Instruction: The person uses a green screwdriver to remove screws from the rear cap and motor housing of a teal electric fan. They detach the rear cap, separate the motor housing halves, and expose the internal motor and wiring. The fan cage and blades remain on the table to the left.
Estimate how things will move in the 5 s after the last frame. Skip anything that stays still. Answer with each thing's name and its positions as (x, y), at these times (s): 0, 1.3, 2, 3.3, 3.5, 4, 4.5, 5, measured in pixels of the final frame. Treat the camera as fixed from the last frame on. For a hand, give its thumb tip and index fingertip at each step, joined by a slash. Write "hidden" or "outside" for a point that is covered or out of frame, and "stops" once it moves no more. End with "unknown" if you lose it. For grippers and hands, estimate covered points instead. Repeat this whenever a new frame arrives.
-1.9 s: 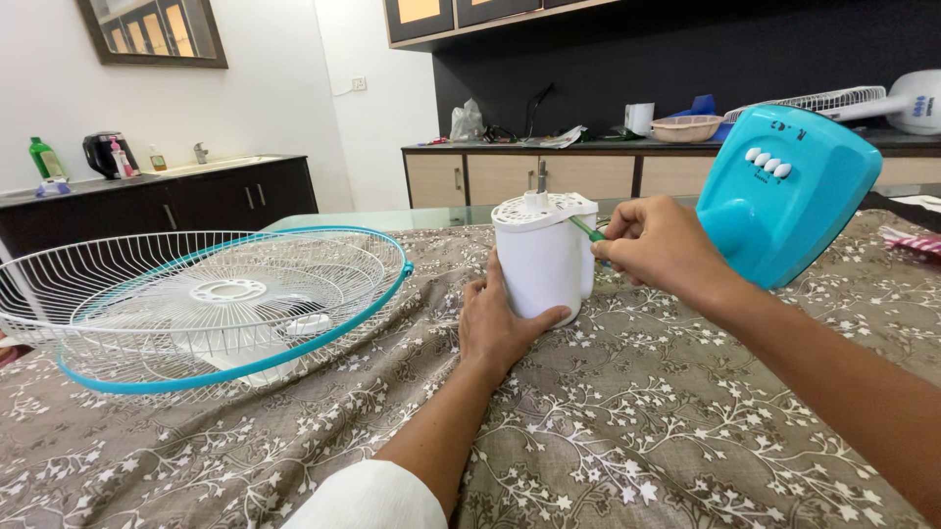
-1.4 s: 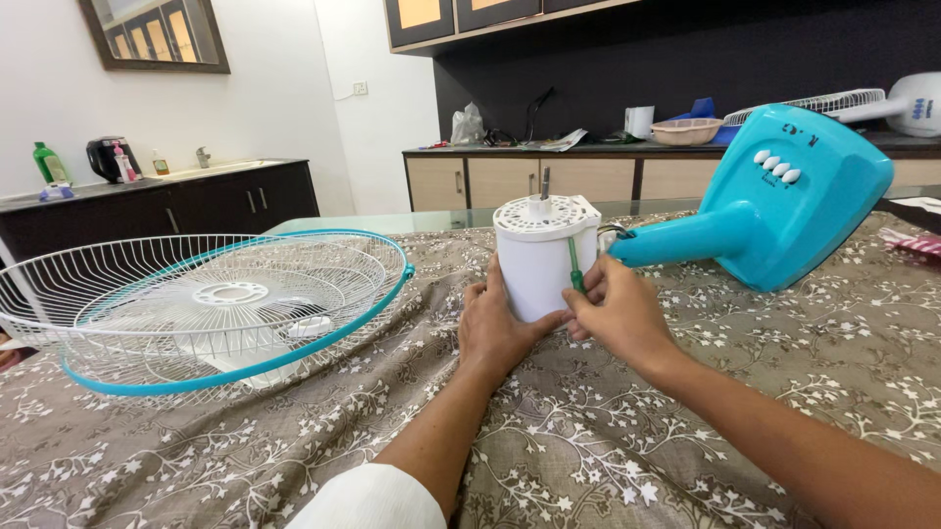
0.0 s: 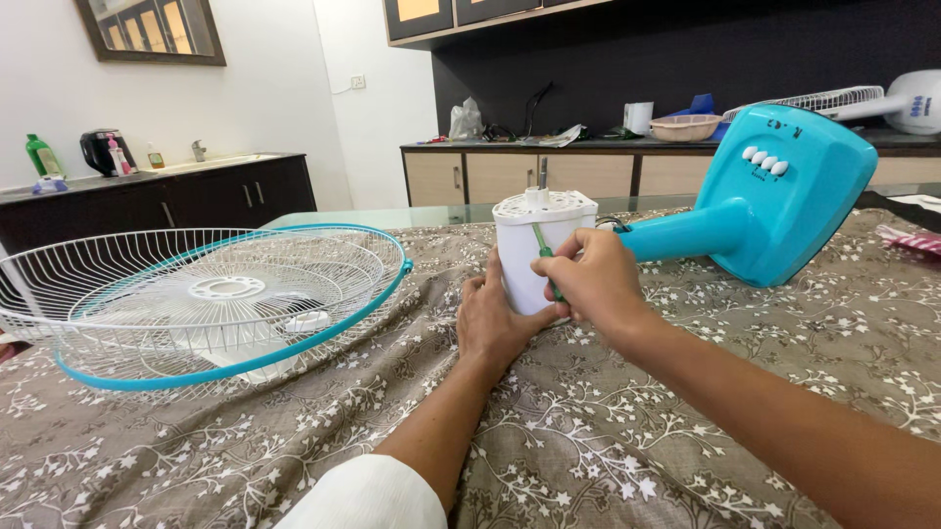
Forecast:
green screwdriver: (545, 254) (576, 253) (538, 236) (608, 185) (614, 180) (641, 162) (665, 263) (648, 298)
round white vented motor cap: (543, 206) (541, 205) (545, 199) (543, 203) (544, 196) (546, 168) (555, 234) (558, 259)
teal fan body with white motor housing: (701, 232) (705, 230) (706, 233) (699, 246) (691, 248) (680, 247) (708, 228) (707, 232)
left hand: (566, 318)/(487, 246) (567, 316)/(487, 244) (569, 319)/(488, 247) (568, 318)/(485, 247) (567, 319)/(482, 251) (567, 317)/(484, 250) (560, 295)/(483, 249) (524, 296)/(484, 230)
right hand: (537, 264)/(554, 270) (555, 249)/(574, 252) (527, 245)/(544, 249) (568, 222)/(579, 167) (570, 218)/(578, 166) (583, 191)/(585, 169) (597, 291)/(605, 220) (590, 314)/(600, 243)

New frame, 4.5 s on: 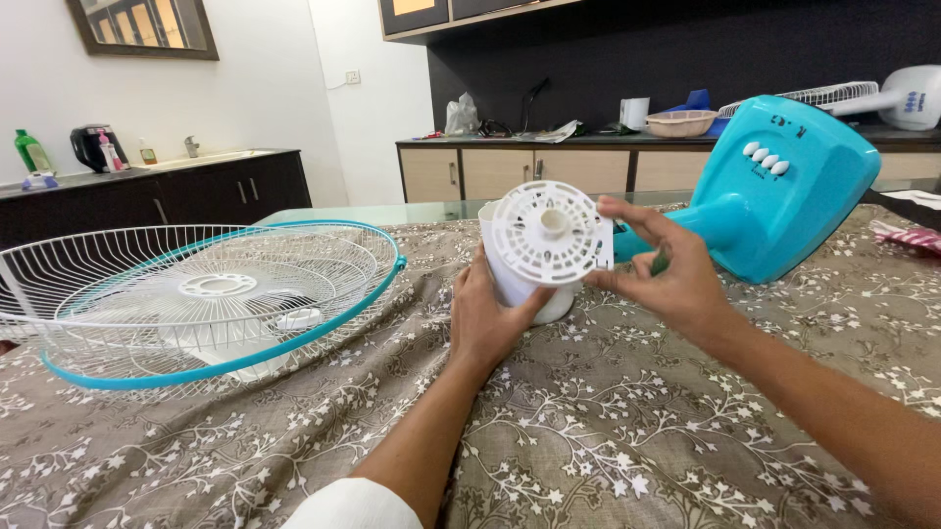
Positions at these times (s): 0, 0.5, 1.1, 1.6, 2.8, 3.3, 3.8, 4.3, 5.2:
green screwdriver: (660, 260) (643, 295) (659, 297) (664, 302) (663, 261) (670, 245) (666, 247) (668, 256) (732, 260)
round white vented motor cap: (550, 231) (553, 256) (560, 262) (561, 283) (549, 301) (540, 294) (462, 258) (563, 291) (642, 298)
left hand: (555, 292)/(478, 246) (519, 293)/(479, 227) (532, 299)/(472, 228) (509, 268)/(477, 235) (515, 267)/(479, 242) (510, 265)/(504, 275) (411, 249)/(421, 255) (525, 275)/(521, 283) (543, 292)/(476, 228)
right hand: (592, 289)/(600, 217) (585, 311)/(595, 240) (599, 316)/(600, 247) (604, 320)/(602, 251) (648, 219)/(638, 248) (638, 222)/(636, 249) (633, 225)/(628, 254) (631, 238)/(627, 265) (678, 278)/(682, 282)

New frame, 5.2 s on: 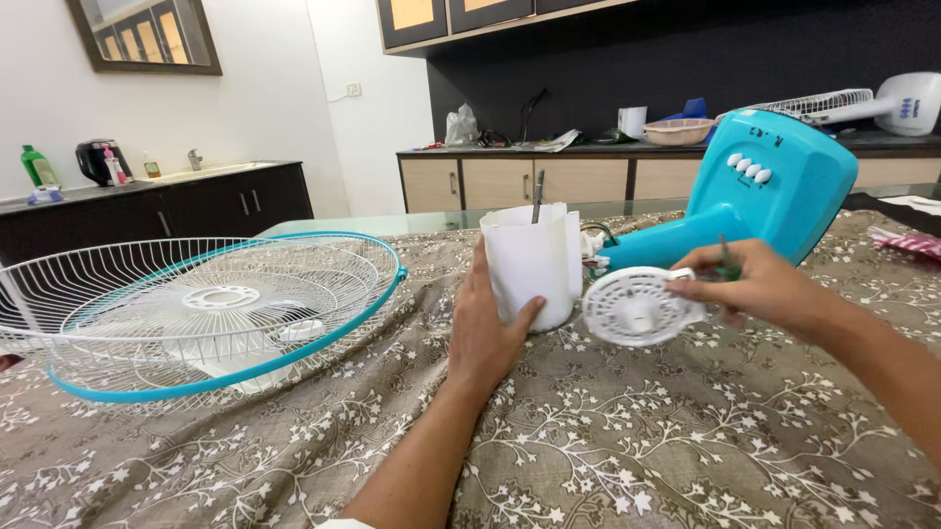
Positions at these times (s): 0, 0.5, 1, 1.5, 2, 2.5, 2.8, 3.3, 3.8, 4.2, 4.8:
green screwdriver: (728, 267) (791, 302) (840, 328) (878, 348) hidden hidden hidden (790, 362) (885, 351) (827, 346) (881, 363)
round white vented motor cap: (640, 306) (910, 288) (905, 317) (912, 307) (920, 317) (922, 321) (860, 318) (921, 320) stops
left hand: (542, 300)/(475, 237) (553, 319)/(472, 251) (554, 322)/(474, 254) (553, 320)/(473, 251) (552, 321)/(471, 252) (549, 324)/(472, 252) (549, 321)/(470, 251) (546, 319)/(470, 251) (548, 323)/(474, 264) (548, 320)/(474, 261) (548, 326)/(478, 275)
right hand: (675, 286)/(680, 289) (868, 297)/(884, 292) (886, 323)/(886, 317) (853, 358)/(841, 354) (886, 311)/(876, 303) (882, 294)/(873, 282) (883, 302)/(874, 287) (813, 369)/(779, 344) (865, 357)/(843, 342) (807, 353)/(797, 347) (863, 364)/(865, 353)

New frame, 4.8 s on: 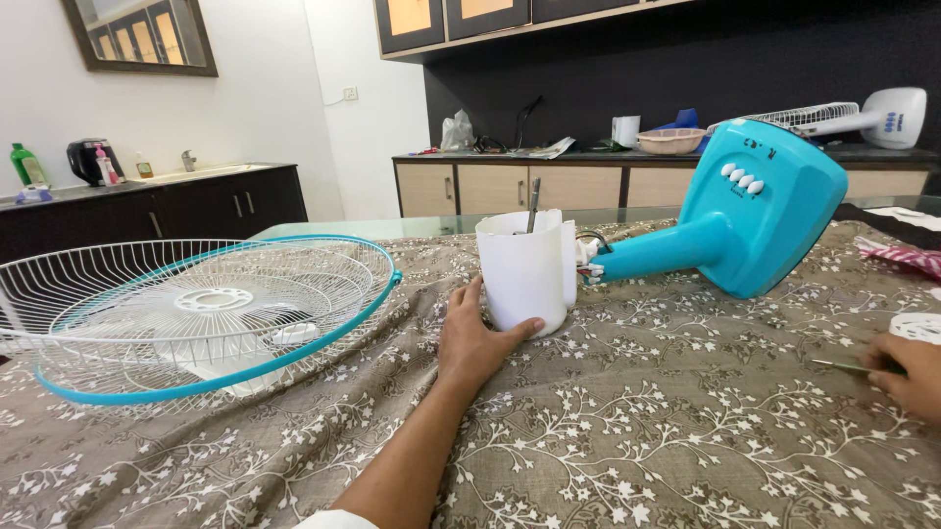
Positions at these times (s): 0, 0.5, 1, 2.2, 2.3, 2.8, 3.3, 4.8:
teal fan body with white motor housing: (685, 247) (688, 245) (685, 242) (706, 244) (705, 238) (698, 239) stops
left hand: (543, 330)/(474, 279) (545, 329)/(478, 278) (549, 339)/(479, 254) (572, 336)/(508, 246) (568, 340)/(509, 246) (532, 332)/(494, 248) (532, 335)/(489, 250) (511, 327)/(496, 248)
right hand: (853, 370)/(855, 359) (753, 303)/(780, 281) (675, 233)/(668, 263) (690, 240)/(667, 251) (691, 236)/(666, 247) (673, 241)/(648, 249) (648, 263)/(657, 274) (628, 284)/(634, 254)

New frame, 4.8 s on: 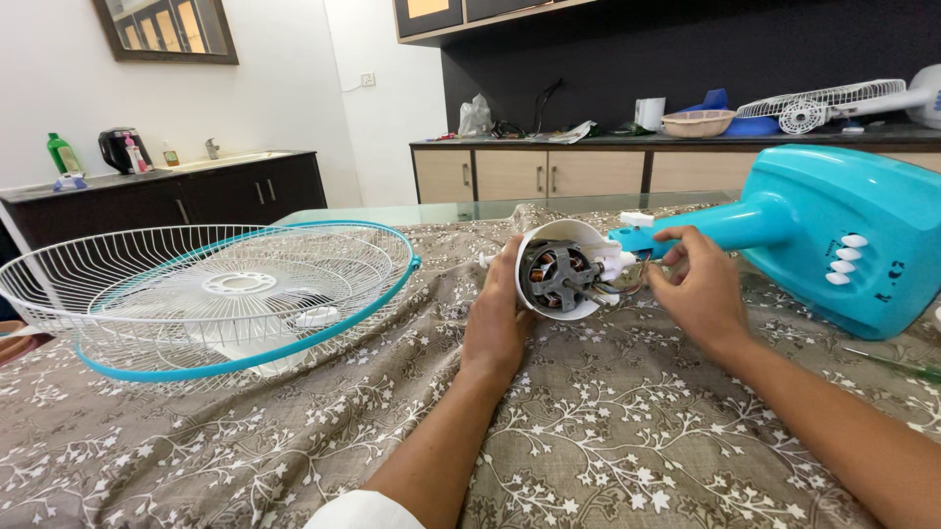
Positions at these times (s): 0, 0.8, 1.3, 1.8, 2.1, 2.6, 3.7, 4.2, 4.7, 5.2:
teal fan body with white motor housing: (720, 228) (722, 223) (724, 219) (730, 209) (727, 212) (722, 224) stops
white wing knob: (637, 219) (637, 219) (637, 219) (637, 219) (626, 212) (625, 226) stops
left hand: (529, 312)/(515, 233) (480, 303)/(493, 279) (539, 262)/(554, 261) (600, 256)/(603, 216) (595, 267)/(603, 216) (600, 269)/(602, 255) (600, 271)/(610, 240) (601, 270)/(602, 229) (602, 273)/(615, 241) (601, 272)/(605, 224)
right hand: (650, 271)/(657, 239) (640, 278)/(646, 263) (740, 295)/(741, 290) (662, 252)/(665, 218) (628, 232)/(634, 217) (648, 244)/(648, 220) (645, 245)/(647, 230) (639, 249)/(653, 229) (635, 254)/(638, 231) (644, 244)/(649, 227)

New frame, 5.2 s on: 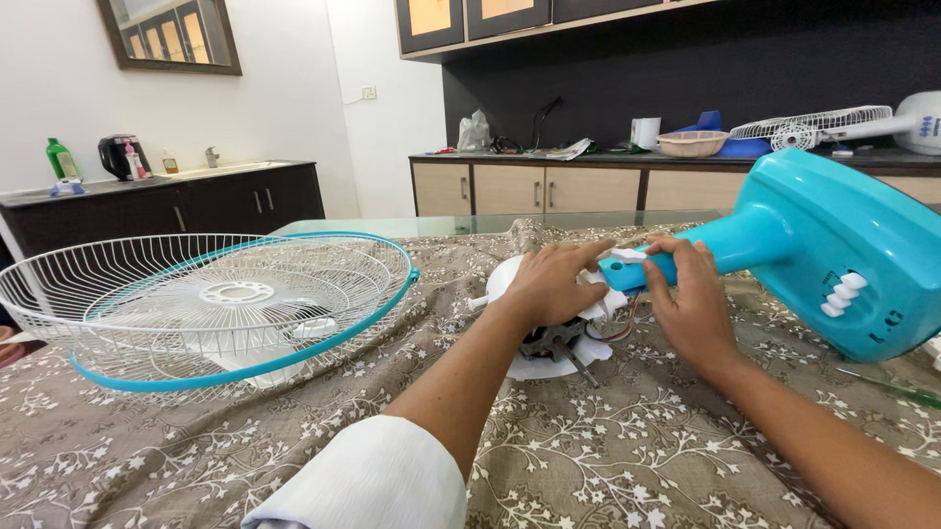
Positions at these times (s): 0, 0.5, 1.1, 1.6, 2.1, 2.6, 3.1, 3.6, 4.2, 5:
left hand: (603, 290)/(608, 243) (605, 293)/(618, 261) (602, 290)/(610, 238) (608, 292)/(619, 257) (604, 291)/(614, 237) (607, 293)/(615, 256) (604, 291)/(608, 239) (604, 292)/(610, 249) (604, 291)/(616, 256) (603, 293)/(609, 246)
right hand: (647, 264)/(653, 247) (631, 271)/(647, 249) (637, 272)/(650, 253) (620, 279)/(634, 245) (628, 276)/(641, 259) (625, 276)/(643, 247) (628, 276)/(646, 257) (638, 269)/(645, 250) (633, 272)/(645, 256) (628, 279)/(640, 264)

